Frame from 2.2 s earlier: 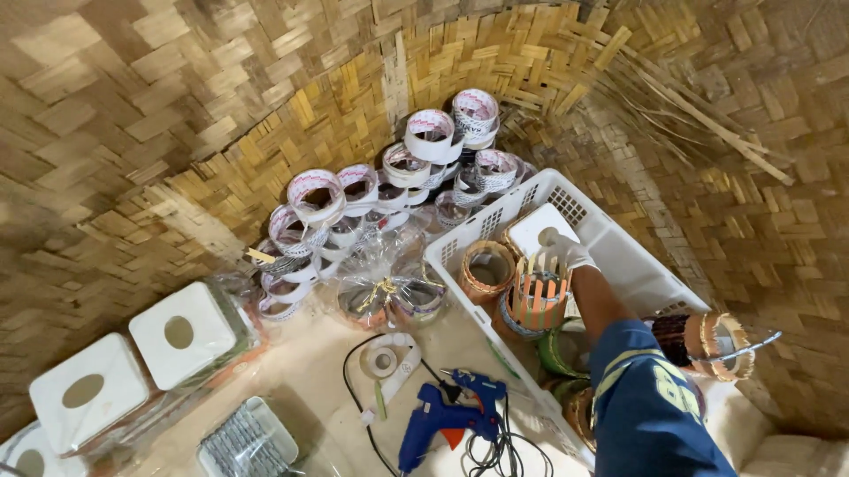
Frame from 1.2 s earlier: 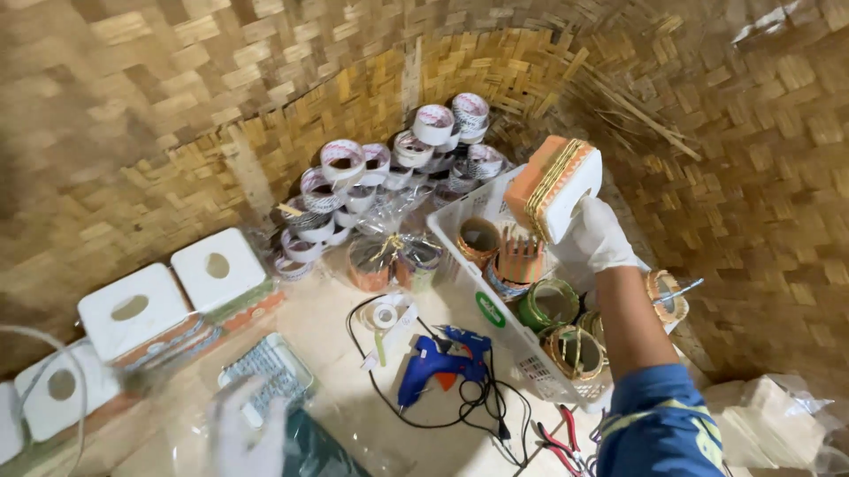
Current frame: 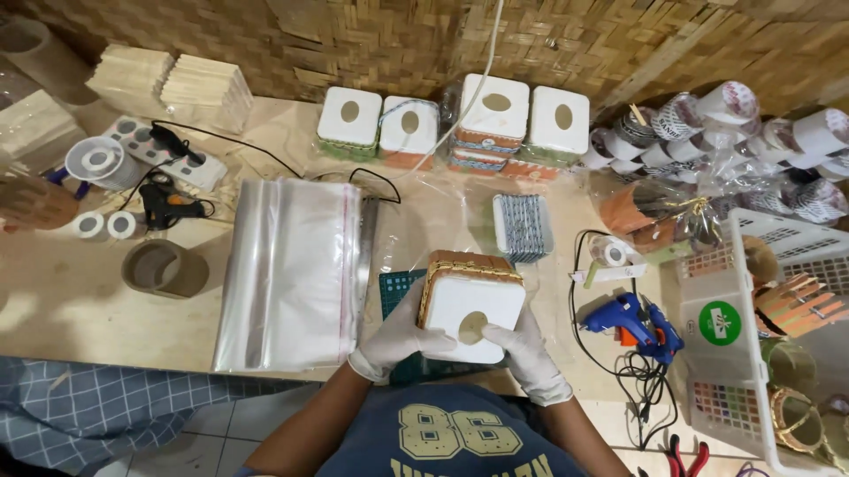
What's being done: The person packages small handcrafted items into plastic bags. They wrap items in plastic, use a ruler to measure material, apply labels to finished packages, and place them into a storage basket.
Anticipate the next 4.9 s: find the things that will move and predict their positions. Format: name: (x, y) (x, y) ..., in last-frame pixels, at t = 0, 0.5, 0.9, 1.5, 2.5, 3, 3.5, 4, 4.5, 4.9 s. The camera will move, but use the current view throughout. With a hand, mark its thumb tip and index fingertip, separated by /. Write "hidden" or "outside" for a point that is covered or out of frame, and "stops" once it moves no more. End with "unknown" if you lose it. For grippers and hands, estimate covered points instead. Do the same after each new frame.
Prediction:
white-topped tissue box with gold braid trim: (471, 307) (465, 317) (474, 291) (485, 285) (513, 376) (471, 304) (468, 287) (453, 253) (444, 234) (442, 233)
clear plastic bag: (458, 238) (458, 238) (458, 238) (458, 238) (454, 254) (458, 260) (460, 260) (454, 268) (452, 267) (445, 263)
left hand: (459, 346)/(445, 278) (445, 358)/(439, 287) (465, 285)/(453, 269) (475, 268)/(463, 264) (477, 327)/(469, 325) (476, 341)/(463, 337) (428, 326)/(418, 306) (427, 332)/(430, 334) (428, 342)/(428, 328) (450, 333)/(464, 315)
right hand: (481, 330)/(502, 284) (471, 357)/(500, 294) (498, 292)/(498, 281) (517, 287)/(507, 282) (545, 359)/(527, 364) (506, 308)/(491, 307) (487, 286)/(473, 287) (477, 254)/(454, 268) (445, 245)/(441, 258) (458, 259)/(450, 258)

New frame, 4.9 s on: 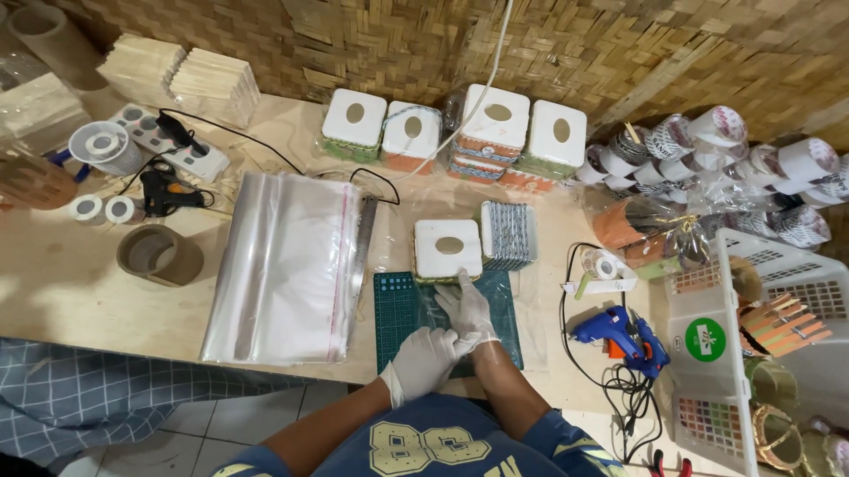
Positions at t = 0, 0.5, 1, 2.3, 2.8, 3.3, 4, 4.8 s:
white-topped tissue box with gold braid trim: (447, 250) (450, 221) (444, 211) (436, 211) (436, 211) (436, 211) (436, 211) (451, 252)
tissue box wound with blue-white twine: (505, 233) (505, 233) (505, 233) (505, 233) (505, 233) (505, 233) (505, 233) (526, 213)
clear plastic bag: (451, 281) (454, 269) (454, 260) (459, 260) (456, 261) (449, 265) (449, 281) (504, 286)
left hand: (454, 351)/(468, 333) (448, 346)/(467, 331) (445, 346)/(460, 329) (523, 338)/(524, 341) (523, 339)/(527, 340) (472, 319)/(487, 294) (411, 329)/(412, 331) (456, 236)/(438, 215)
right hand: (461, 276)/(453, 275) (464, 245)/(448, 250) (458, 235)/(454, 240) (506, 253)/(513, 244) (484, 264)/(489, 251) (491, 312)/(496, 287) (526, 310)/(523, 319) (481, 339)/(468, 342)

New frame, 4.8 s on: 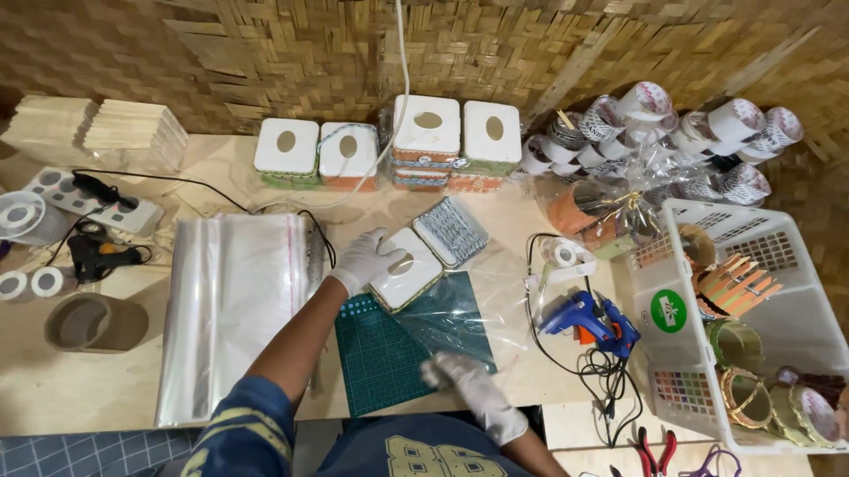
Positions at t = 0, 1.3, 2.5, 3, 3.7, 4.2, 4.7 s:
white-topped tissue box with gold braid trim: (402, 270) (440, 331) (460, 357) (457, 355) (464, 357) (461, 360) (454, 349)
tissue box wound with blue-white twine: (450, 232) (417, 265) (389, 342) (386, 339) (392, 349) (386, 354) (378, 339)
clear plastic bag: (458, 298) (467, 273) (423, 299) (423, 296) (425, 295) (424, 300) (427, 283)
left hand: (403, 254)/(384, 233) (409, 251)/(384, 232) (393, 279)/(380, 284) (379, 273)/(369, 279) (369, 265)/(370, 271) (384, 282)/(382, 291) (362, 245)/(351, 238)
right hand: (442, 356)/(431, 361) (500, 325)/(484, 327) (489, 296)/(488, 297) (489, 294)/(489, 295) (494, 302)/(490, 305) (499, 292)/(501, 297) (519, 275)/(534, 267)

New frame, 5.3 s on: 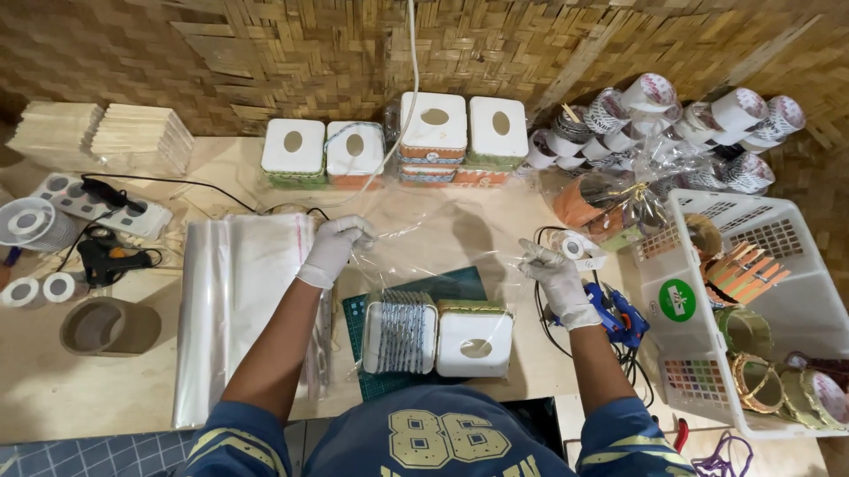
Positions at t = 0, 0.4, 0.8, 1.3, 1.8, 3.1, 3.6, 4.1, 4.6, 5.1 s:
white-topped tissue box with gold braid trim: (474, 341) (472, 335) (470, 326) (474, 345) (478, 342) (479, 355) (482, 357) (482, 358) (479, 354) (477, 344)
clear plastic bag: (438, 276) (439, 269) (441, 264) (449, 288) (453, 271) (447, 316) (447, 322) (445, 334) (440, 341) (436, 339)
left hand: (360, 230)/(369, 223) (377, 242)/(361, 201) (401, 255)/(391, 253) (388, 236)/(387, 238) (377, 242)/(396, 228) (399, 290)/(392, 269) (396, 278)/(392, 296) (387, 292)/(382, 291) (371, 298)/(386, 292) (384, 364)/(373, 305)
right hand: (523, 272)/(526, 246) (535, 244)/(525, 252) (507, 249)/(507, 248) (539, 251)/(548, 247) (532, 286)/(535, 255) (521, 307)/(528, 301) (523, 311)/(518, 317) (519, 327)/(522, 313) (513, 338)/(516, 346) (491, 378)/(498, 322)

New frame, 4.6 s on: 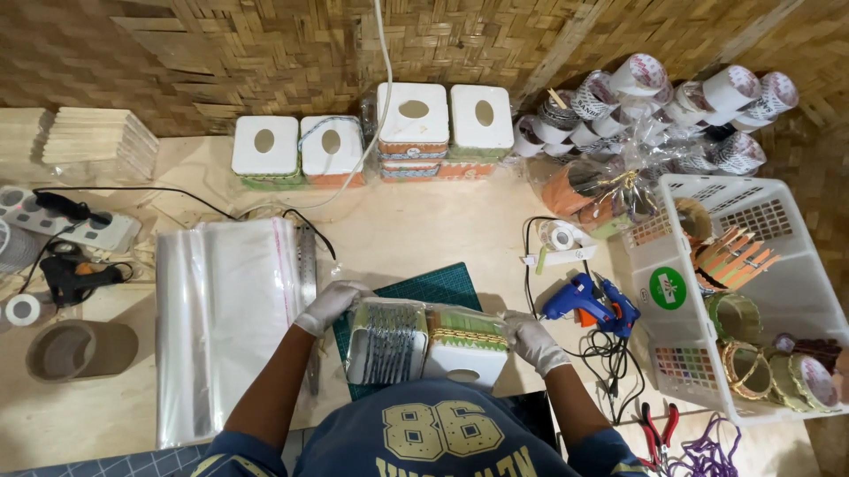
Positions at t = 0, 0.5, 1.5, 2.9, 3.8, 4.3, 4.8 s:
white-topped tissue box with gold braid trim: (467, 350) (464, 340) (373, 304) (438, 219) (393, 197) stops
tissue box wound with blue-white twine: (387, 343) (384, 342) (292, 325) (378, 231) (344, 226) stops
clear plastic bag: (427, 338) (423, 336) (338, 312) (411, 226) (353, 201) stops
plastic-wrapped pair of green and orange tissue boxes: (299, 151) (299, 151) (299, 151) (299, 151) (312, 153) (325, 153) (321, 153)
left hand: (356, 296)/(372, 289) (370, 364)/(358, 303) (240, 332)/(266, 307) (356, 233)/(351, 240) (223, 111)/(229, 126) (245, 109)/(242, 132) (252, 114)/(243, 123)
right hand: (502, 331)/(505, 339) (480, 374)/(486, 316) (407, 281)/(401, 281) (448, 202)/(465, 210) (333, 149)/(361, 142) (350, 144)/(383, 153) (351, 140)/(381, 141)

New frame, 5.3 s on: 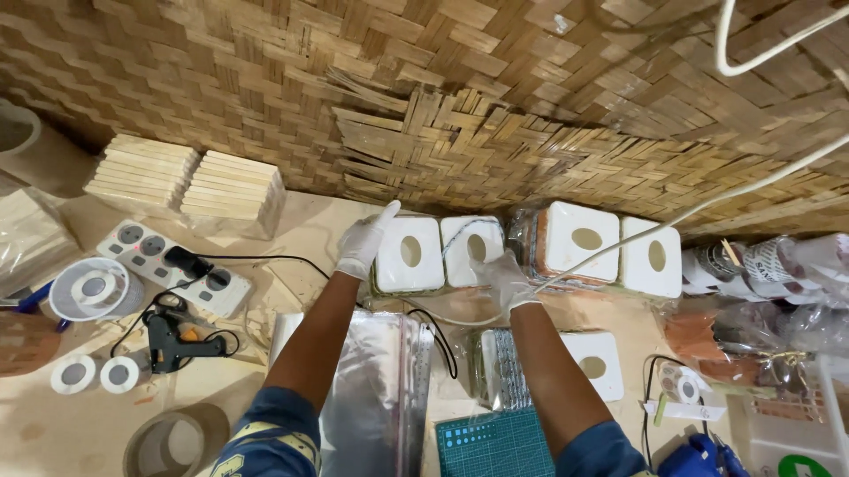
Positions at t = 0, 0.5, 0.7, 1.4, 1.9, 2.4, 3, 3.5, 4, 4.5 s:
plastic-wrapped pair of green and orange tissue boxes: (439, 254) (446, 256) (449, 257) (382, 250) (290, 304) (221, 365) (195, 418) (195, 418) (209, 403) (299, 322)
metal ruler: (430, 420) (430, 420) (430, 420) (430, 420) (430, 420) (430, 420) (430, 420) (399, 462) (400, 473) (400, 473)
left hand: (410, 205)/(388, 225) (412, 245)/(388, 230) (414, 252)/(392, 230) (320, 253)/(311, 244) (205, 357)/(211, 314) (129, 455)/(135, 383) outside/(86, 440) outside/(93, 436) (129, 464)/(141, 400) (202, 372)/(217, 347)
right hand: (472, 259)/(503, 260) (480, 258)/(502, 254) (480, 258)/(501, 253) (443, 257)/(455, 250) (589, 391)/(616, 326) (554, 417)/(558, 333) (402, 337)/(418, 309) (367, 356)/(381, 319) (425, 433)/(419, 417) (594, 375)/(617, 355)

